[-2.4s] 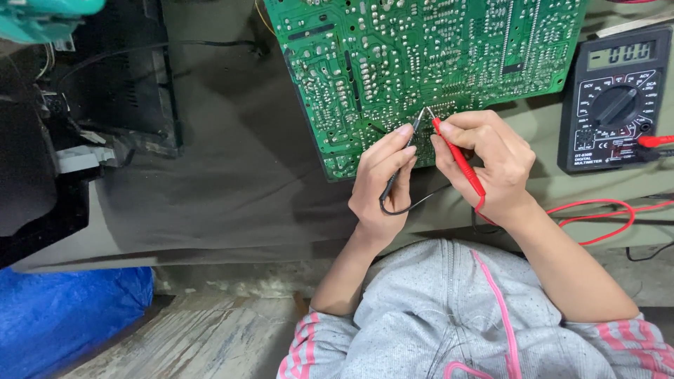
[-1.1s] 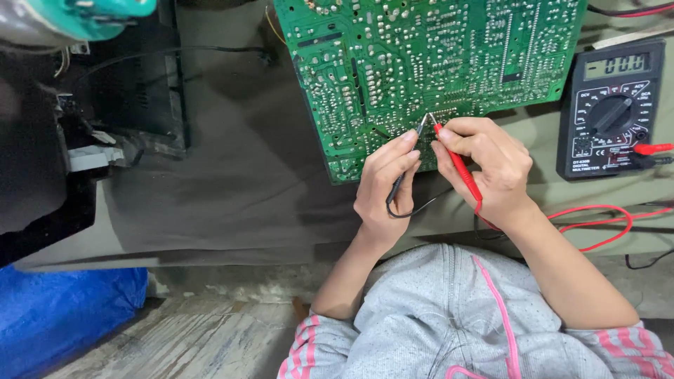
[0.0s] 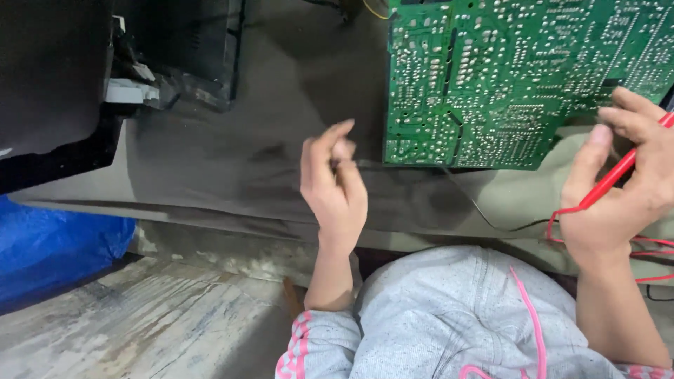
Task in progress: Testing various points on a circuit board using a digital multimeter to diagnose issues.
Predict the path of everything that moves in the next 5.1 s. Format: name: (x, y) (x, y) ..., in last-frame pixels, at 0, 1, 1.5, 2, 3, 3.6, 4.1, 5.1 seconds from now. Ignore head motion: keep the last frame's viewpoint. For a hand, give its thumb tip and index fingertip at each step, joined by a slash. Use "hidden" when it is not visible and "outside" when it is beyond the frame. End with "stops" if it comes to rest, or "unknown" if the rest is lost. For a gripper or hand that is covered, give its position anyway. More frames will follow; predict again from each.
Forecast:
red multimeter probe: (617, 173) (494, 202) (475, 193) (469, 189) (477, 185) (463, 183) (467, 183) (467, 193)
black multimeter probe: (339, 161) (378, 208) (396, 187) (396, 185) (399, 174) (403, 178) stops
left hand: (338, 145)/(348, 129) (394, 253)/(409, 213) (410, 205)/(413, 180) (410, 200)/(414, 177) (410, 182)/(415, 170) (415, 183)/(422, 173) stops
right hand: (609, 130)/(606, 119) (479, 175)/(478, 175) (456, 157)/(469, 176) (457, 154)/(461, 176) (467, 145)/(471, 175) (461, 141)/(473, 181) (461, 139)/(475, 177) (452, 153)/(464, 165)

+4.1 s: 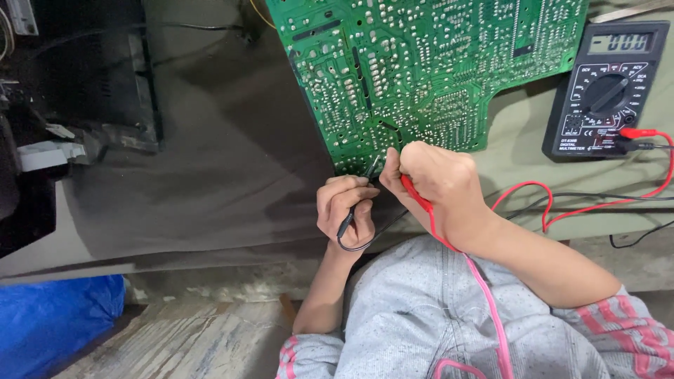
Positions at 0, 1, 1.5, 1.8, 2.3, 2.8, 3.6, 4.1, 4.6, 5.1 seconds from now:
red multimeter probe: (414, 191) (418, 200) (427, 195) (421, 193) (432, 201) (428, 199) (419, 191) (418, 192) (419, 191) (422, 184)
black multimeter probe: (357, 202) (358, 205) (356, 203) (355, 204) (346, 212) (343, 214) (346, 199) stops
left hand: (365, 208)/(373, 193) (367, 205)/(372, 195) (365, 206)/(373, 197) (363, 203)/(372, 197) (348, 204)/(364, 202) (347, 207)/(363, 203) (355, 202)/(362, 187) (350, 194)/(360, 184) (354, 194)/(364, 185) (356, 195)/(364, 185)
right hand: (395, 149)/(418, 183) (392, 165)/(406, 174) (397, 179)/(399, 180) (392, 178)/(397, 179) (400, 181)/(404, 183) (398, 180)/(401, 179) (392, 170)/(399, 172) (394, 167)/(399, 172) (393, 165)/(398, 173) (394, 160)/(400, 169)

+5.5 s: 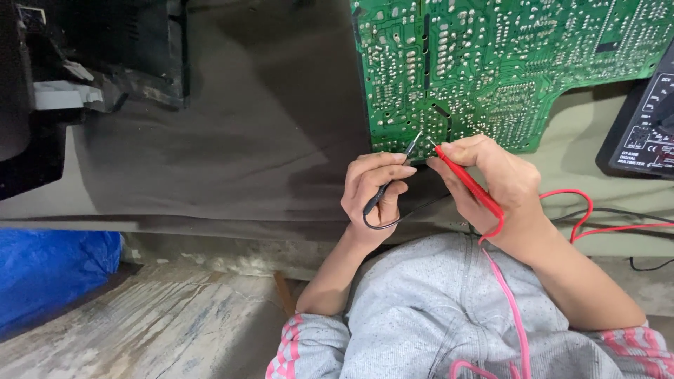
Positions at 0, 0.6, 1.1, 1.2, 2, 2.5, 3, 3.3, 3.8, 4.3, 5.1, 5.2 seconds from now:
red multimeter probe: (469, 182) (467, 186) (467, 189) (467, 189) (473, 197) (470, 191) (476, 191) (479, 193) (472, 188) (472, 187) (482, 185) (485, 185)
black multimeter probe: (388, 181) (391, 181) (390, 182) (390, 183) (390, 192) (392, 191) (394, 191) (394, 191) (401, 195) (400, 194) (405, 194) (406, 194)
left hand: (403, 181)/(409, 170) (406, 186)/(411, 171) (405, 187)/(411, 172) (404, 187)/(411, 173) (404, 199)/(412, 183) (406, 196)/(415, 182) (409, 198)/(417, 182) (409, 194)/(418, 181) (420, 196)/(422, 183) stops
right hand: (440, 157)/(447, 157) (438, 162)/(444, 160) (439, 163)/(444, 160) (440, 162)/(443, 160) (447, 162)/(451, 169) (446, 161)/(450, 163) (448, 161)/(455, 164) (448, 163)/(456, 169) (447, 154)/(450, 160) (446, 152)/(447, 159) (455, 152)/(456, 162) (455, 153)/(456, 162)

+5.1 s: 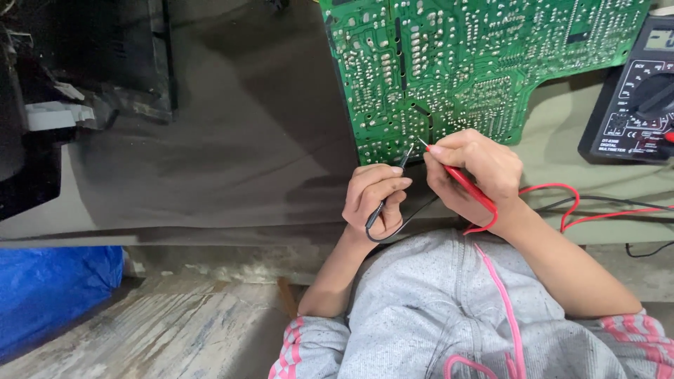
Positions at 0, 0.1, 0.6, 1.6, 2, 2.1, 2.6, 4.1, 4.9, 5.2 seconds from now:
red multimeter probe: (462, 180) (464, 180) (465, 179) (463, 182) (453, 183) (452, 184) (451, 182) (408, 192) stops
black multimeter probe: (388, 193) (388, 193) (387, 192) (384, 193) (366, 198) (367, 196) (375, 195) (337, 202) (340, 195) (338, 195)
left hand: (403, 196)/(409, 181) (403, 196)/(408, 181) (403, 194)/(408, 180) (399, 196)/(406, 181) (376, 201)/(386, 186) (376, 200)/(387, 184) (380, 189)/(393, 186) (344, 204)/(352, 192) (350, 198)/(354, 184) (349, 198)/(354, 183)
right hand: (434, 149)/(436, 159) (434, 150)/(436, 159) (433, 149)/(434, 156) (430, 154)/(432, 156) (422, 165)/(420, 161) (423, 166)/(420, 160) (422, 164)/(421, 158) (384, 175)/(391, 172) (386, 167)/(395, 166) (386, 167)/(395, 166)

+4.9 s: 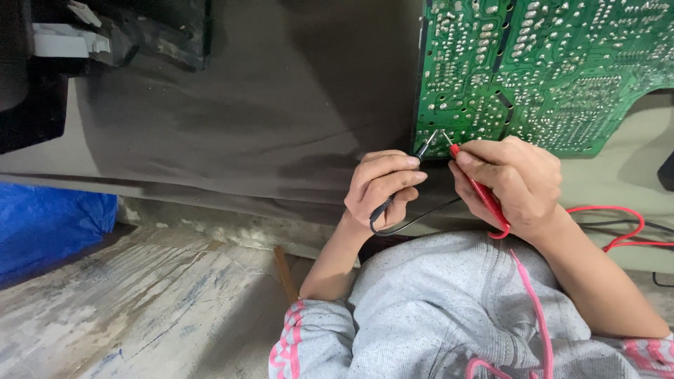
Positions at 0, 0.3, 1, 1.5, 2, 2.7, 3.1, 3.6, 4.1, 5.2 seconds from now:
red multimeter probe: (480, 189) (480, 189) (481, 186) (481, 187) (483, 187) (483, 188) (572, 201) outside outside outside
black multimeter probe: (398, 185) (397, 185) (397, 185) (399, 184) (401, 184) (399, 184) (405, 196) (539, 176) (552, 159) (569, 148)
left hand: (411, 191)/(417, 175) (410, 190)/(416, 174) (409, 191)/(416, 174) (415, 193)/(421, 174) (417, 194)/(423, 174) (416, 189)/(423, 173) (413, 186)/(430, 189) (557, 180)/(570, 162) (568, 167)/(577, 147) (586, 153)/(612, 133)
right hand: (453, 160)/(467, 161) (453, 161)/(467, 161) (455, 158)/(469, 160) (459, 159)/(463, 159) (462, 162)/(464, 158) (463, 163)/(463, 159) (538, 172)/(544, 170) (650, 123)/outside outside (669, 111)/(666, 109)

